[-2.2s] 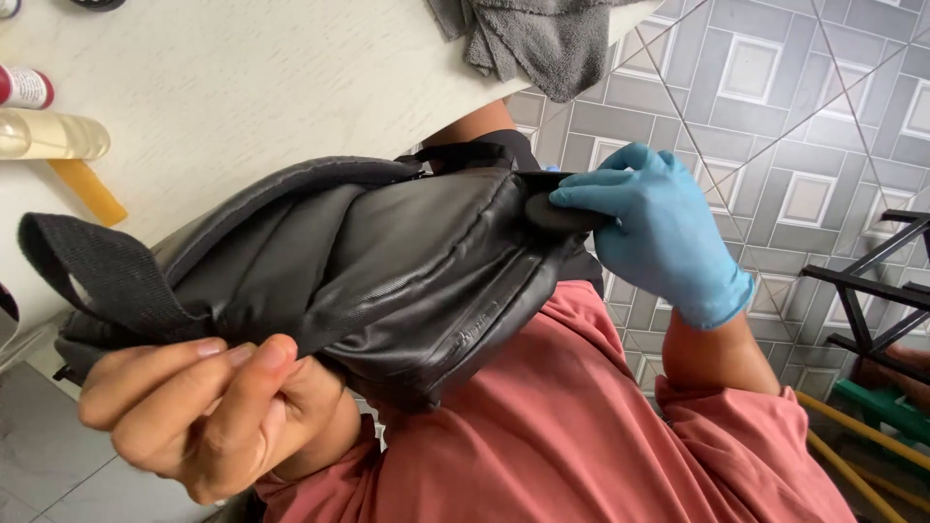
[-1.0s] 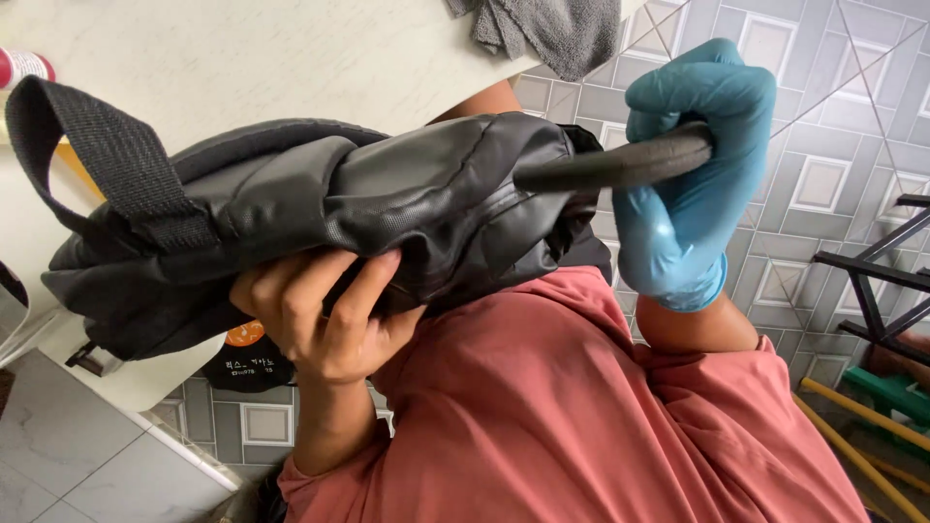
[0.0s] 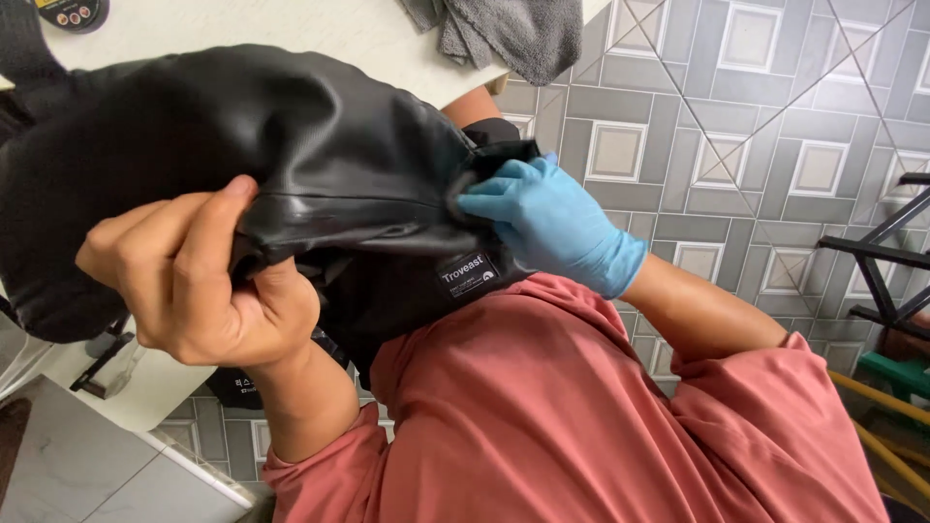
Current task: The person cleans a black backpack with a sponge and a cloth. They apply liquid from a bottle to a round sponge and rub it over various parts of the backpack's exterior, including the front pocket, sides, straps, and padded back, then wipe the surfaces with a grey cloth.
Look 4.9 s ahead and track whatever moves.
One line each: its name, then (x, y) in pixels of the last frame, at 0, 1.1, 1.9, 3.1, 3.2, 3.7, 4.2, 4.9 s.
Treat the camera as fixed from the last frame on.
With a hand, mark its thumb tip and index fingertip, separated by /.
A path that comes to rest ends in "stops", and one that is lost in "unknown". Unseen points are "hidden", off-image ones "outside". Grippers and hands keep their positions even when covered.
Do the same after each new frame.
black backpack: (305, 189) (306, 204) (330, 224) (310, 235) (318, 244) (296, 273) (282, 281) (227, 317)
round dark sponge: (474, 196) (507, 197) (454, 205) (512, 208) (553, 202) (497, 204) (531, 154) (574, 117)
left hand: (259, 270)/(241, 185) (306, 301)/(303, 229) (287, 344)/(316, 311) (337, 316)/(309, 271) (328, 313)/(310, 259) (292, 326)/(286, 238) (282, 344)/(275, 236) (315, 278)/(272, 198)
right hand: (499, 225)/(456, 208) (533, 211)/(500, 202) (470, 249)/(434, 237) (556, 217)/(493, 197) (623, 199)/(575, 176) (548, 203)/(497, 207) (583, 159)/(505, 150) (614, 102)/(601, 74)

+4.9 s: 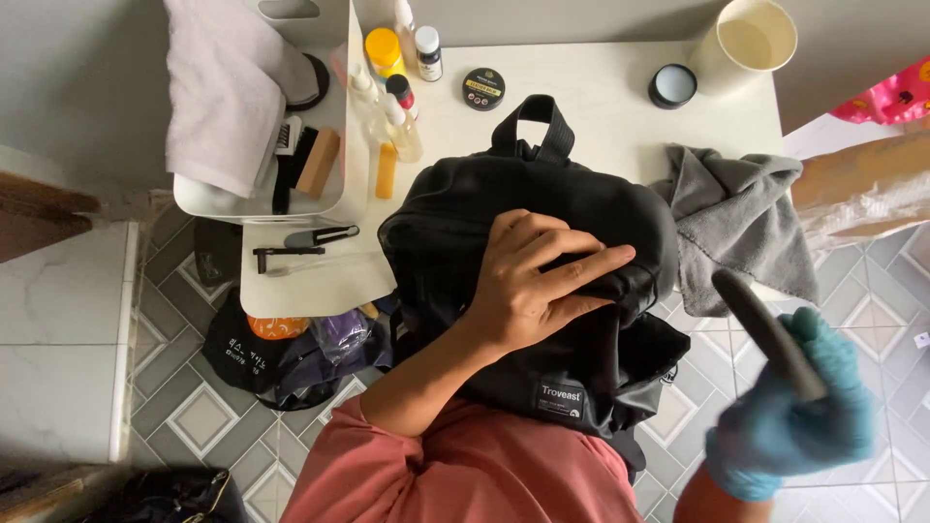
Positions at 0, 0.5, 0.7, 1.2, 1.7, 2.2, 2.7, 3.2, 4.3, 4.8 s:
black backpack: (530, 283) (532, 288) (522, 286) (526, 266) (549, 255) (549, 248) (516, 255) (514, 256) (524, 245) (563, 222)
round dark sponge: (767, 334) (741, 328) (587, 332) (590, 321) (595, 313) (641, 295) (728, 294) (695, 298) (704, 286) (691, 347)
left hand: (611, 300)/(627, 251) (603, 291)/(617, 242) (599, 306)/(617, 255) (592, 297)/(605, 251) (613, 281)/(626, 235) (605, 251)/(629, 209) (620, 239)/(636, 200) (619, 233)/(629, 199) (599, 208)/(621, 172) (582, 178)/(589, 144)
right hand: (800, 343)/(804, 323) (756, 330)/(776, 317) (599, 355)/(574, 334) (604, 334)/(577, 316) (613, 328)/(581, 302) (661, 334)/(644, 318) (762, 322)/(761, 288) (724, 330)/(724, 284) (650, 323)/(636, 296) (720, 373)/(698, 346)

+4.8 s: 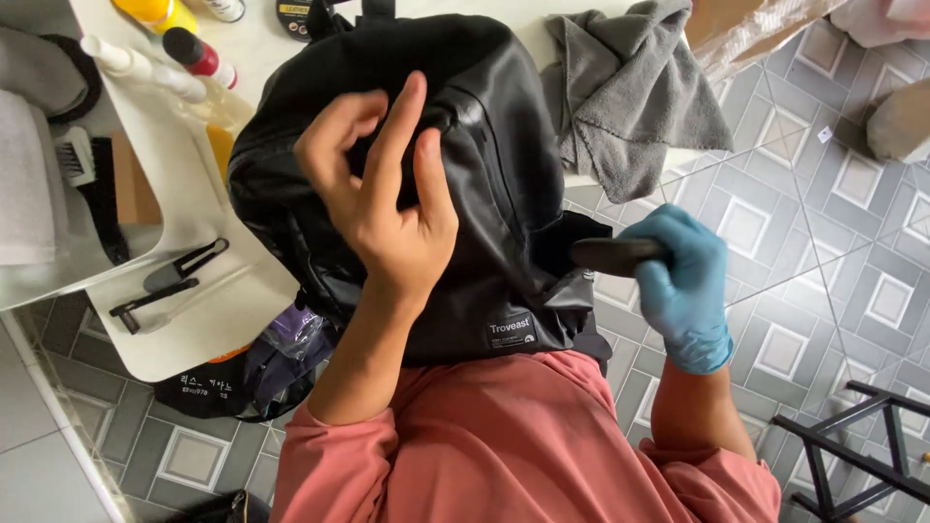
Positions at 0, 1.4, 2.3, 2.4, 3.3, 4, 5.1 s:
black backpack: (421, 196) (443, 192) (420, 198) stops
round dark sponge: (618, 254) (564, 229) (460, 168) (468, 175) (516, 221) (464, 72) (547, 223)
left hand: (423, 133)/(413, 85) (419, 115)/(422, 69) (409, 111)/(413, 67) (412, 111)/(413, 69) (411, 116)/(415, 74) (411, 83)/(419, 24) (411, 84)/(419, 22)
right hand: (650, 273)/(624, 251) (596, 239)/(539, 216) (465, 208)/(434, 175) (475, 223)/(441, 202) (522, 247)/(497, 208) (481, 112)/(442, 68) (557, 248)/(526, 229)

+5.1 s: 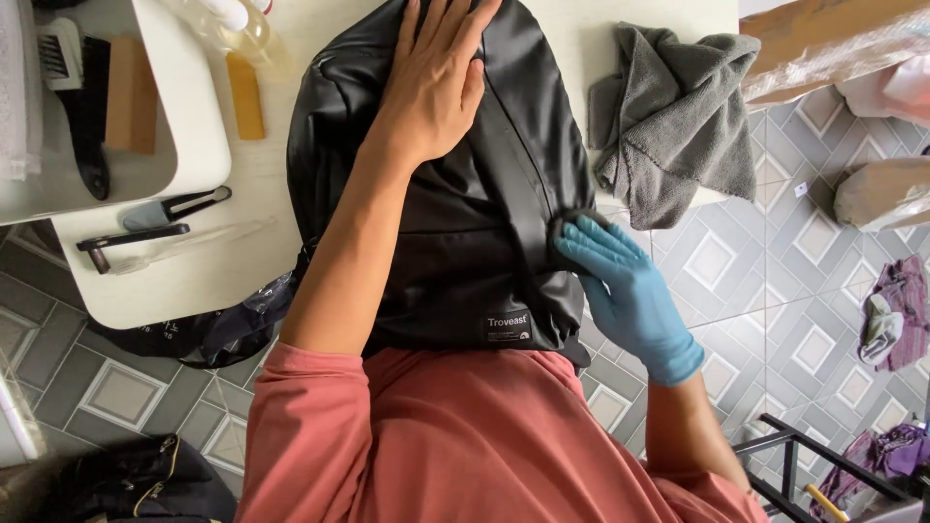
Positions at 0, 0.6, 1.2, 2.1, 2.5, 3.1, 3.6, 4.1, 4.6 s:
black backpack: (443, 182) (444, 188) (446, 205) (519, 501) (465, 348) (537, 319) (543, 310) (550, 314) (532, 288)
round dark sponge: (578, 240) (642, 255) (471, 276) (593, 471) (615, 374) (634, 291) (610, 418) (598, 407) (600, 284)
left hand: (469, 58)/outside (597, 146)/(602, 72) (331, 234)/(287, 199) outside (542, 443)/(546, 407) (551, 344)/(504, 356) (606, 300)/(598, 319) (552, 335)/(496, 339) (547, 331)/(491, 328)
right hand: (582, 266)/(556, 241) (654, 281)/(658, 245) (490, 277)/(457, 259) (619, 516)/(582, 424) (539, 196)/(535, 211) (655, 273)/(630, 273) (627, 387)/(589, 383) (625, 369)/(589, 371) (607, 285)/(579, 265)

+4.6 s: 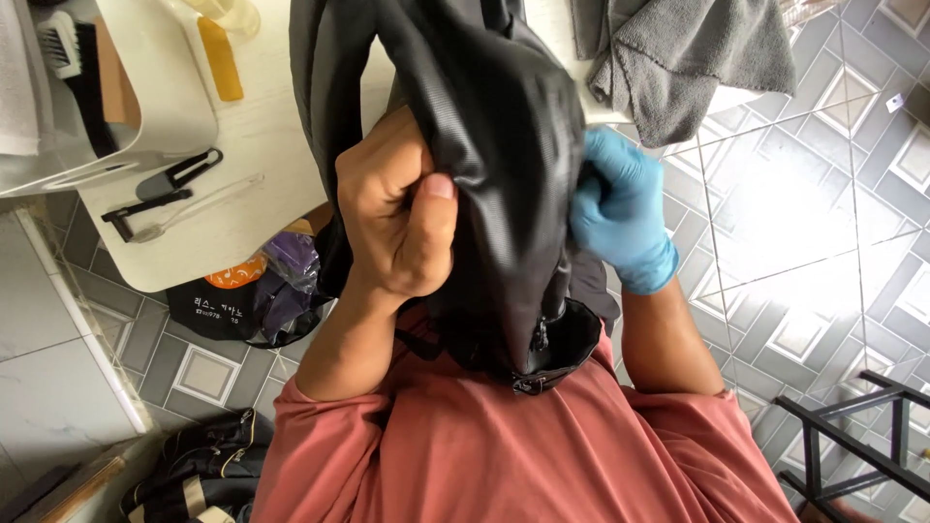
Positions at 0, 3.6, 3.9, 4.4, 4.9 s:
black backpack: (487, 182) (505, 160) (496, 161) (496, 172) (509, 180)
round dark sponge: (589, 189) (582, 167) (594, 146) (618, 105) (555, 275)
left hand: (439, 175)/(415, 207) (517, 38)/outside (508, 39)/outside (508, 50)/(536, 18) (513, 48)/(482, 79)
right hand: (599, 190)/(561, 169) (623, 179)/(557, 165) (553, 71)/(512, 7) (626, 132)/(603, 76) (577, 292)/(538, 284)

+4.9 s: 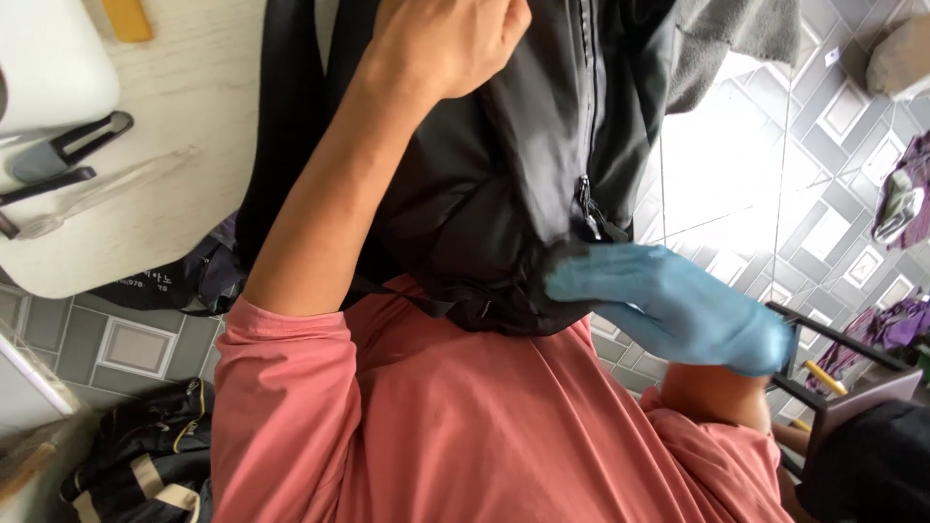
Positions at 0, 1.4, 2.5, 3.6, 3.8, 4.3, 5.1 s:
black backpack: (501, 153) hidden (489, 118) (508, 127) (523, 126) (503, 126) (509, 160)
round dark sponge: (567, 276) (602, 239) (587, 22) (588, 193) (593, 250) (541, 261) (654, 160)
right hand: (591, 295)/(548, 286) (631, 238)/(588, 222) (587, 80)/(549, 36) (566, 147)/(583, 130) (571, 210)/(549, 171) (518, 246)/(510, 237) (682, 77)/(657, 4)

